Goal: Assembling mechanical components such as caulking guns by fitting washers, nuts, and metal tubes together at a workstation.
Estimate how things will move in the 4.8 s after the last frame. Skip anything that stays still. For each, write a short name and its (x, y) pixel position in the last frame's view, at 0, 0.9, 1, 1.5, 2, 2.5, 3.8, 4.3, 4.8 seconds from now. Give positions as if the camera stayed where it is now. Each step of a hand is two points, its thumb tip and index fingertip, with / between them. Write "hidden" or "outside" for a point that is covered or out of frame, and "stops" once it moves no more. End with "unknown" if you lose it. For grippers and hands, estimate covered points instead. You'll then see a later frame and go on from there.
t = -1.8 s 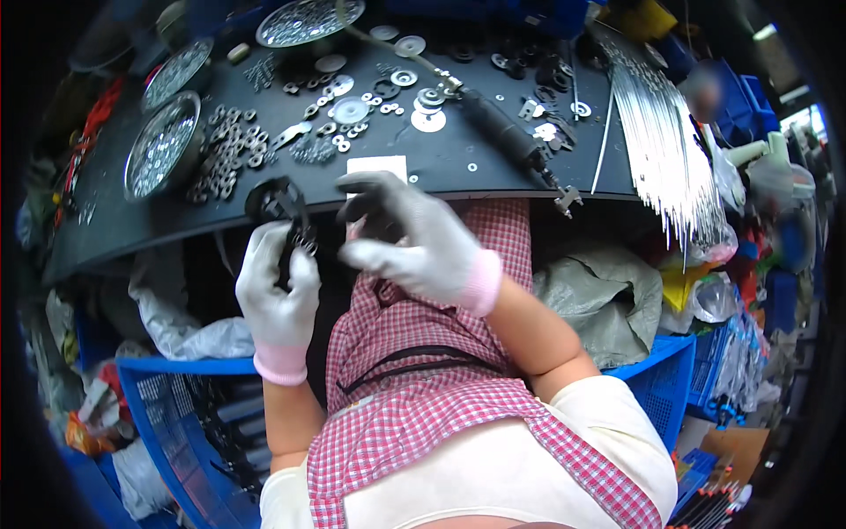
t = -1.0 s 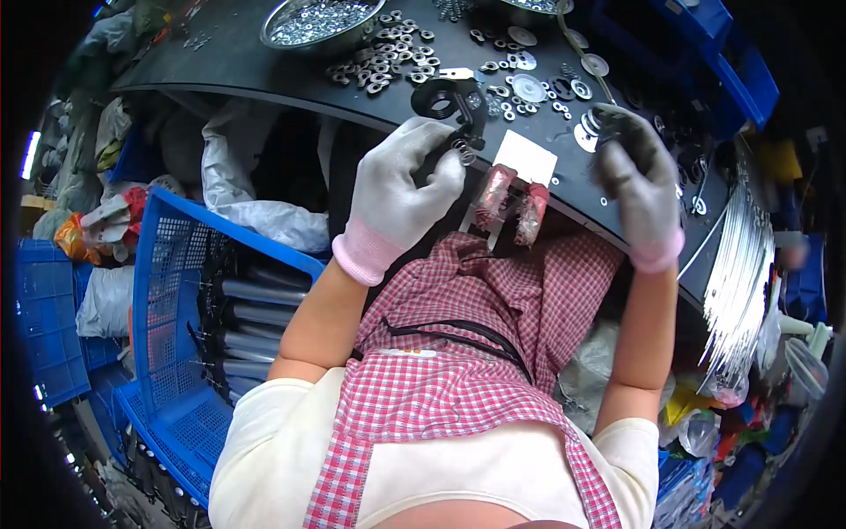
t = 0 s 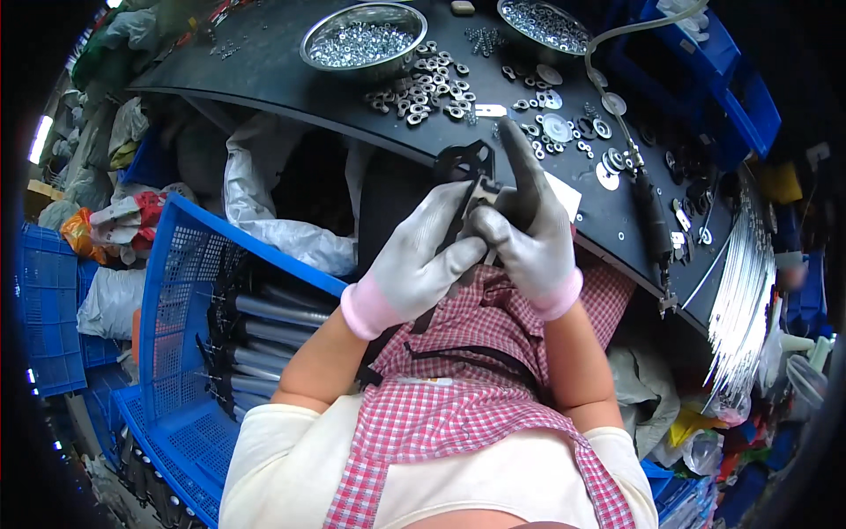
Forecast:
black caulking gun handle frame: (467, 179) (369, 176) (368, 178) (385, 190) (386, 193) (389, 197) (400, 204) (438, 203) (501, 246)
flat silver release lever plate: (473, 218) (381, 205) (379, 207) (399, 220) (398, 224) (401, 226) (409, 234) (446, 238) (510, 278)
left hand: (481, 241)/(484, 196) (379, 222)/(371, 185) (380, 223)/(371, 186) (398, 239)/(382, 196) (404, 243)/(383, 199) (408, 246)/(385, 202) (403, 254)/(385, 201) (432, 254)/(423, 182) (494, 275)/(513, 192)
right hand: (489, 202)/(515, 125) (512, 87)/(513, 71) (508, 90)/(517, 75) (536, 99)/(526, 85) (551, 80)/(558, 71) (531, 85)/(541, 73) (514, 84)/(504, 75) (493, 145)/(488, 135) (514, 215)/(530, 213)

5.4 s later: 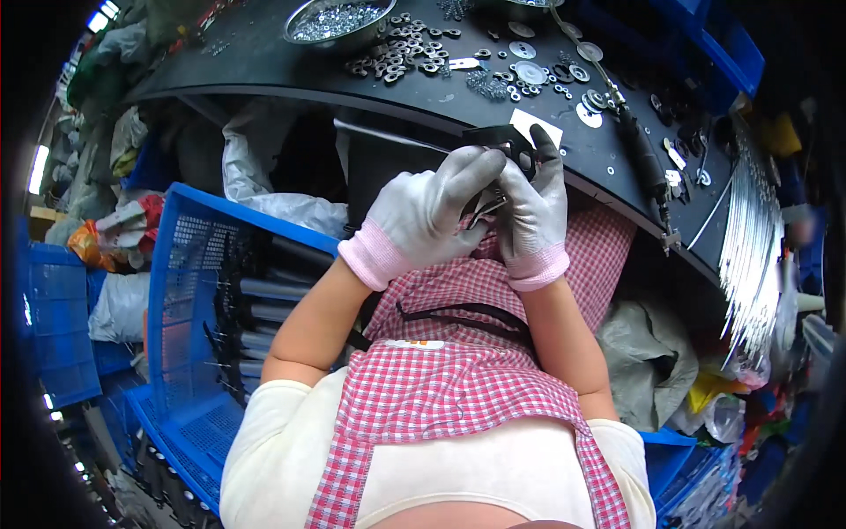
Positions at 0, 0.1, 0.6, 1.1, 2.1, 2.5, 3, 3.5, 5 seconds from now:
black caulking gun handle frame: (500, 156) (502, 159) (504, 160) (521, 163) (571, 177) (567, 180) (552, 173) (555, 168) (495, 165)
left hand: (478, 221)/(499, 153) (480, 219)/(497, 155) (485, 213)/(485, 156) (502, 219)/(503, 159) (552, 232)/(561, 167) (550, 235)/(558, 169) (539, 233)/(552, 169) (536, 229)/(553, 162) (472, 228)/(492, 143)
right hand: (496, 164)/(527, 131) (494, 167)/(530, 137) (498, 161)/(518, 145) (512, 170)/(520, 164) (556, 195)/(569, 186) (551, 193)/(562, 185) (551, 180)/(551, 178) (546, 185)/(549, 179) (751, 250)/(747, 228)

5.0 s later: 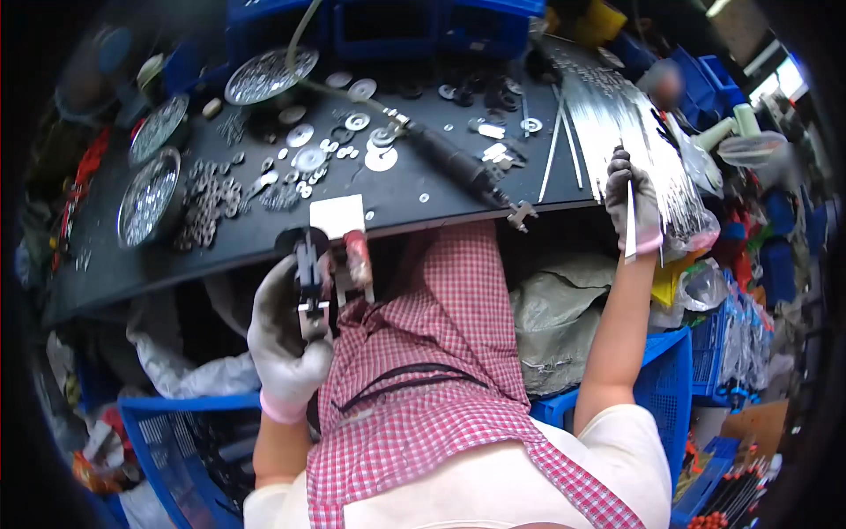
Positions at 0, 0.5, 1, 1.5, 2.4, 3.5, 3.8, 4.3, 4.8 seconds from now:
black caulking gun handle frame: (309, 271) (363, 271) (284, 318) (308, 316) (332, 316) (362, 258) stops
flat silver release lever plate: (313, 324) (378, 325) (238, 349) (270, 338) (296, 331) (383, 309) (389, 307) stops
small metal drive plate: hidden hidden (277, 315) (312, 310) (332, 320) hidden hidden hidden hidden
long steel push rod: (631, 212) (532, 191) (461, 222) (458, 230) (505, 222) (494, 186) (490, 170) (530, 251) (512, 211)
left hand: (320, 336)/(298, 253) (357, 345)/(337, 257) (217, 373)/(278, 313) (248, 368)/(318, 315) (265, 366)/(331, 271) (382, 322)/(328, 246) (390, 323)/(346, 251) (396, 333)/(333, 246) (409, 330)/(332, 246)
right hand: (632, 164)/(617, 146) (470, 225)/(401, 210) (558, 135)/(563, 186) (541, 161)/(523, 185) (584, 145)/(576, 159) (373, 282)/(372, 247) (391, 283)/(384, 243) (380, 276)/(375, 243) (382, 272)/(371, 239)

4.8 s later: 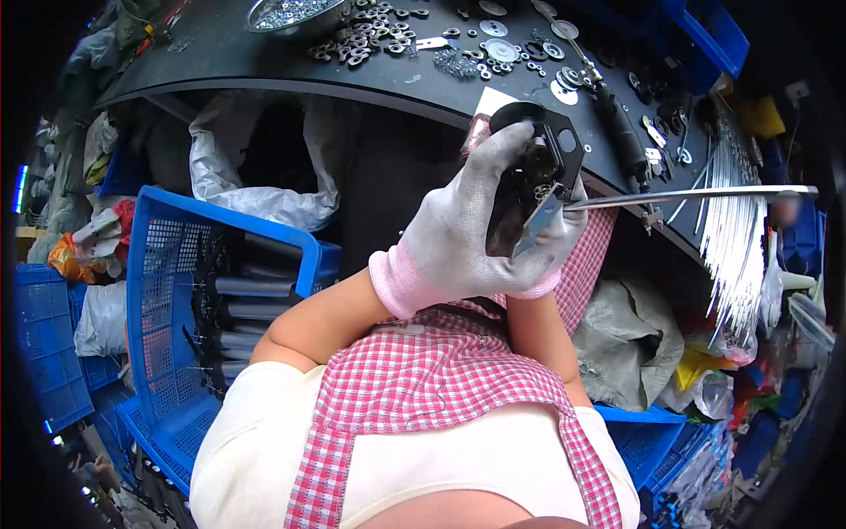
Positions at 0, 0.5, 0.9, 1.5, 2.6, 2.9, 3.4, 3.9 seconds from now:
black caulking gun handle frame: (535, 159) (531, 170) (540, 164) (545, 174) (370, 126) (401, 134) (439, 160) (455, 167)
flat silver release lever plate: (538, 222) (536, 217) (532, 225) (540, 227) (299, 125) (334, 136) (362, 155) (384, 159)
small metal drive plate: hidden hidden hidden hidden (363, 91) (400, 111) (436, 143) (454, 154)
long steel push rod: (681, 194) (672, 182) (665, 179) (667, 183) (661, 266) (646, 196) (610, 197) (621, 193)
left hand: (536, 250)/(522, 126) (515, 242)/(533, 139) (517, 247)/(531, 131) (521, 250)/(540, 151) (286, 148)/(370, 83) (299, 173)/(385, 118) (334, 176)/(428, 118) (358, 177)/(448, 133)
right hand: (542, 182)/(539, 147) (537, 178)/(545, 149) (531, 181)/(543, 147) (536, 189)/(543, 156) (750, 275)/(719, 248) (755, 258)/(720, 249) (732, 220)/(696, 239) (719, 203)/(688, 213)

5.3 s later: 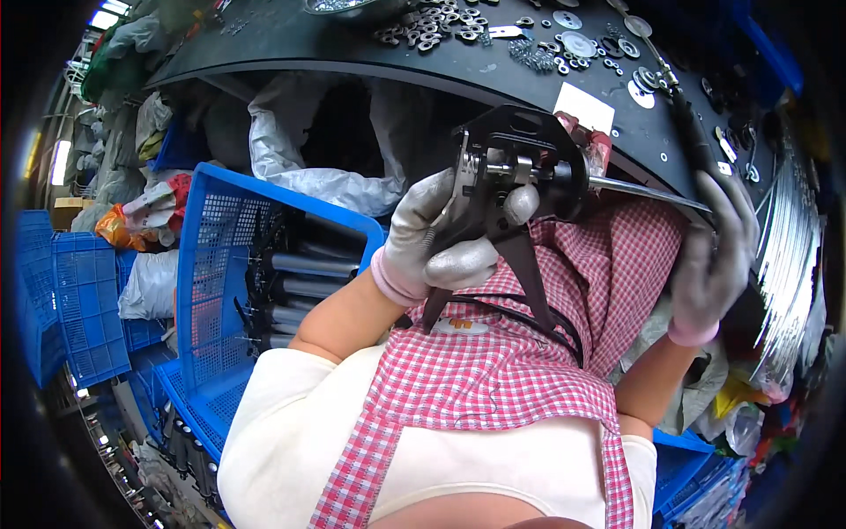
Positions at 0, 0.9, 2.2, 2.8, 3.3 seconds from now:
black caulking gun handle frame: (518, 183) (527, 227) (528, 240) (534, 240) (522, 256)
flat silver release lever plate: (461, 175) (478, 210) (474, 226) (495, 233) (484, 253)
small metal drive plate: (524, 171) (543, 224) hidden hidden hidden
long steel push rod: (628, 188) (622, 245) (606, 265) (543, 236) (519, 243)
left hand: (427, 163)/(526, 158) (441, 197)/(546, 185) (406, 179)/(545, 228) (475, 205)/(549, 237) (467, 253)/(542, 239)
right hand: (705, 212)/(694, 183) (646, 265)/(611, 220) (604, 278)/(583, 252) (587, 280)/(584, 237) (562, 270)/(549, 228)

